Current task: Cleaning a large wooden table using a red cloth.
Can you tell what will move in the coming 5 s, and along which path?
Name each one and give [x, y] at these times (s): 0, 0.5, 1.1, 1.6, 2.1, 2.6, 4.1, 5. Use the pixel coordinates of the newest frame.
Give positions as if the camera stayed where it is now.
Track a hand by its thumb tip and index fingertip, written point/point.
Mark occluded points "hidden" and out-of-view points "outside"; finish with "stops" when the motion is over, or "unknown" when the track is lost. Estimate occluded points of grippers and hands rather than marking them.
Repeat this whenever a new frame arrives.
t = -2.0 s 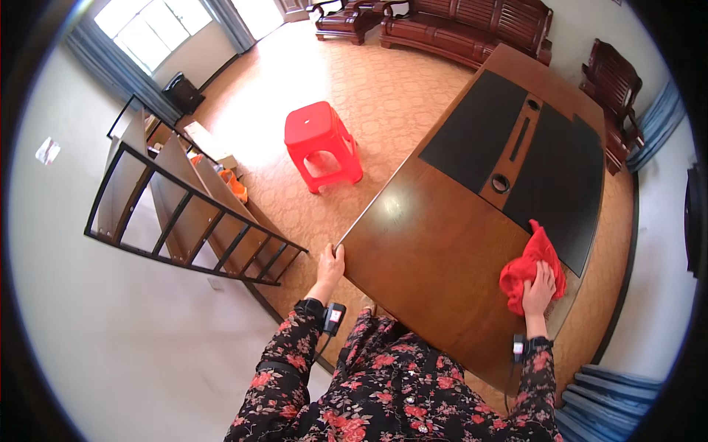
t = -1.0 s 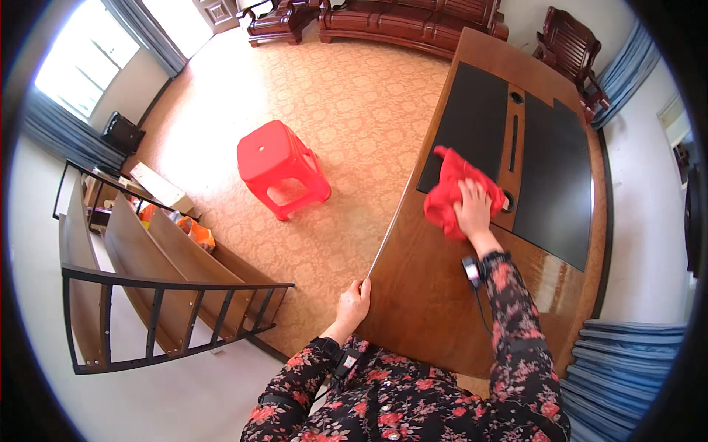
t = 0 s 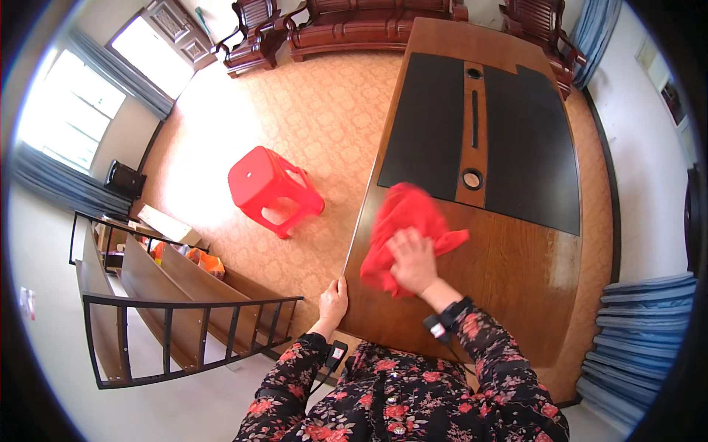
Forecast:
red cleaning cloth: [407, 238] [550, 243] [551, 258] [449, 279] [511, 204] [423, 223] [549, 338] [558, 287]
left hand: [341, 278]/[341, 283] [341, 276]/[340, 282] [335, 277]/[334, 283] [331, 277]/[331, 281] [334, 277]/[333, 282] [340, 278]/[338, 284] [336, 262]/[344, 270] [337, 260]/[331, 264]
right hand: [396, 264]/[391, 241] [547, 247]/[558, 234] [547, 266]/[556, 248] [460, 301]/[452, 281] [495, 208]/[507, 193] [412, 232]/[413, 209] [541, 340]/[556, 331] [557, 278]/[571, 277]

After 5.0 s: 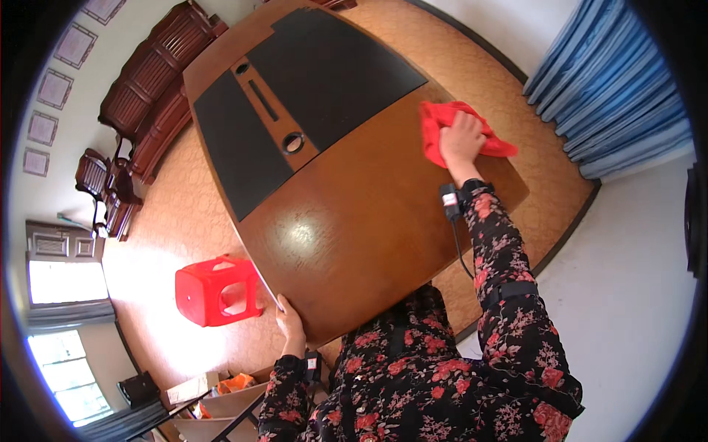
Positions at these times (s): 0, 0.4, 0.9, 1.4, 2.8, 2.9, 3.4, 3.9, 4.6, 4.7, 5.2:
red cleaning cloth: [458, 134] [356, 233] [315, 265] [360, 240] [320, 202] [319, 200] [270, 97] [317, 209] [311, 211] [347, 238] [251, 121]
left hand: [278, 295]/[284, 300] [287, 296]/[293, 295] [299, 295]/[308, 293] [250, 325]/[254, 328] [216, 147]/[225, 153] [221, 140]/[228, 147] [228, 149]/[233, 158] [218, 114]/[230, 124] [212, 99]/[221, 109] [213, 98]/[218, 116] [212, 99]/[214, 119]
right hand: [448, 128]/[460, 115] [374, 252]/[353, 236] [326, 291]/[312, 269] [359, 258]/[357, 230] [308, 226]/[312, 200] [306, 218]/[313, 193] [256, 105]/[263, 86] [301, 220]/[316, 200] [299, 228]/[313, 207] [335, 240]/[352, 231] [240, 138]/[243, 122]

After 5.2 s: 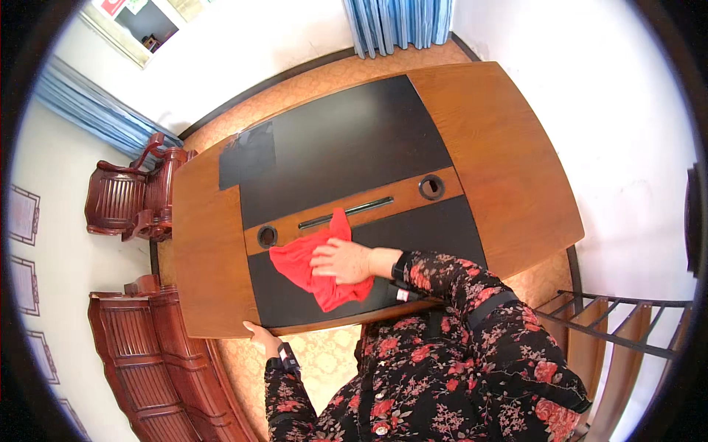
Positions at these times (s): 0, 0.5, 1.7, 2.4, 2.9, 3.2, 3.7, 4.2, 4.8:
red cleaning cloth: [322, 263] [486, 153] [321, 266] [433, 240] [565, 223] [465, 156] [358, 194] [368, 147] [350, 156]
left hand: [241, 319]/[261, 331] [250, 319]/[260, 333] [246, 322]/[266, 333] [245, 310]/[262, 327] [238, 306]/[251, 325] [244, 310]/[252, 325] [252, 315]/[268, 332] [257, 320]/[268, 335] [259, 321]/[266, 335]
right hand: [335, 283]/[317, 273] [480, 160]/[484, 142] [337, 299]/[314, 285] [427, 275]/[423, 258] [557, 218]/[570, 213] [451, 165]/[451, 159] [368, 202]/[356, 195] [360, 167]/[353, 158] [357, 164]/[344, 154]

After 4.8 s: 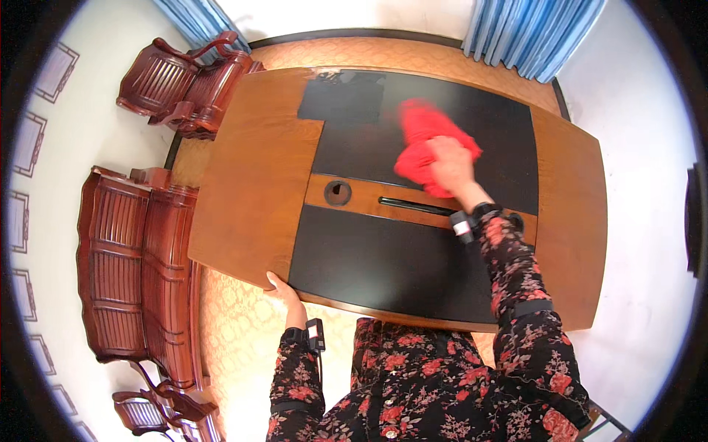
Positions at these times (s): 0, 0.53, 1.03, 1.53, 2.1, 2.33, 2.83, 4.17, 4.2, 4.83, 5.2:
red cleaning cloth: [435, 148] [384, 229] [509, 261] [416, 237] [456, 256] [507, 271] [293, 238] [390, 202] [384, 196] [248, 216] [303, 118]
left hand: [266, 270]/[264, 284] [284, 266]/[276, 282] [262, 261]/[271, 263] [264, 261]/[273, 260] [253, 266]/[268, 259] [262, 261]/[282, 263] [228, 250]/[240, 252] [218, 251]/[228, 253] [215, 251]/[225, 253] [209, 262]/[218, 265] [215, 260]/[221, 265]
right hand: [439, 159]/[430, 143] [384, 255]/[374, 232] [499, 279]/[505, 259] [403, 257]/[400, 239] [454, 278]/[452, 262] [485, 273]/[501, 262] [303, 264]/[292, 245] [378, 203]/[389, 182] [372, 196]/[381, 174] [254, 224]/[245, 217] [289, 134]/[293, 113]

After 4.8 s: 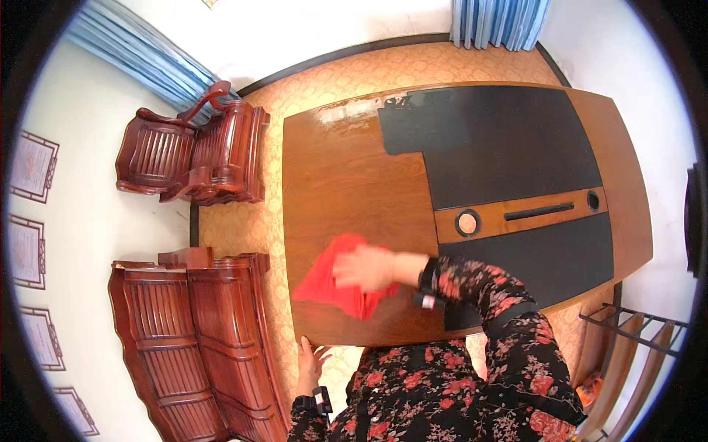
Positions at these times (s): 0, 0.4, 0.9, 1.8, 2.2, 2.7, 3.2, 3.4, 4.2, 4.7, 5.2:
red cleaning cloth: [346, 277] [364, 155] [393, 304] [386, 133] [330, 149] [392, 279] [373, 173] [423, 197] [379, 276] [363, 215] [389, 294]
left hand: [303, 337]/[309, 335] [311, 333]/[314, 335] [283, 325]/[288, 324] [238, 272]/[241, 272] [239, 230]/[242, 232] [242, 151]/[245, 154] [287, 129]/[289, 132] [299, 111]/[301, 113] [359, 76]/[358, 78] [400, 89]/[399, 92] [396, 79]/[396, 80]
right hand: [357, 283]/[344, 280] [352, 176]/[350, 153] [387, 339]/[378, 315] [361, 129]/[379, 111] [322, 175]/[321, 151] [388, 260]/[406, 272] [361, 165]/[381, 159] [424, 179]/[443, 190] [387, 259]/[395, 280] [362, 198]/[374, 214] [406, 278]/[406, 305]

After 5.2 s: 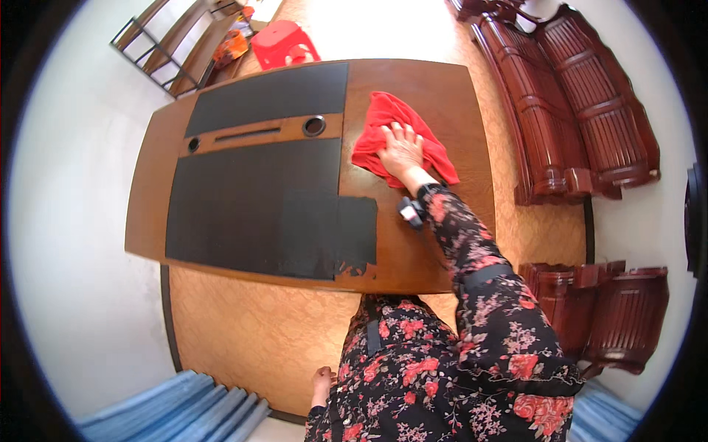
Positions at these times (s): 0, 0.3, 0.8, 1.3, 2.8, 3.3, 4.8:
red cleaning cloth: [398, 140] [413, 144] [471, 268] [448, 185] [297, 242] [517, 196] [508, 257]
left hand: [329, 366]/[328, 366] [313, 328]/[313, 328] [311, 304]/[311, 307] [303, 328]/[305, 328] [298, 331]/[300, 331] [292, 341]/[294, 342] [287, 312]/[289, 312]
right hand: [380, 151]/[385, 127] [392, 152]/[401, 130] [467, 292]/[467, 272] [428, 195]/[437, 176] [307, 270]/[293, 259] [509, 191]/[523, 183] [498, 248]/[516, 246]

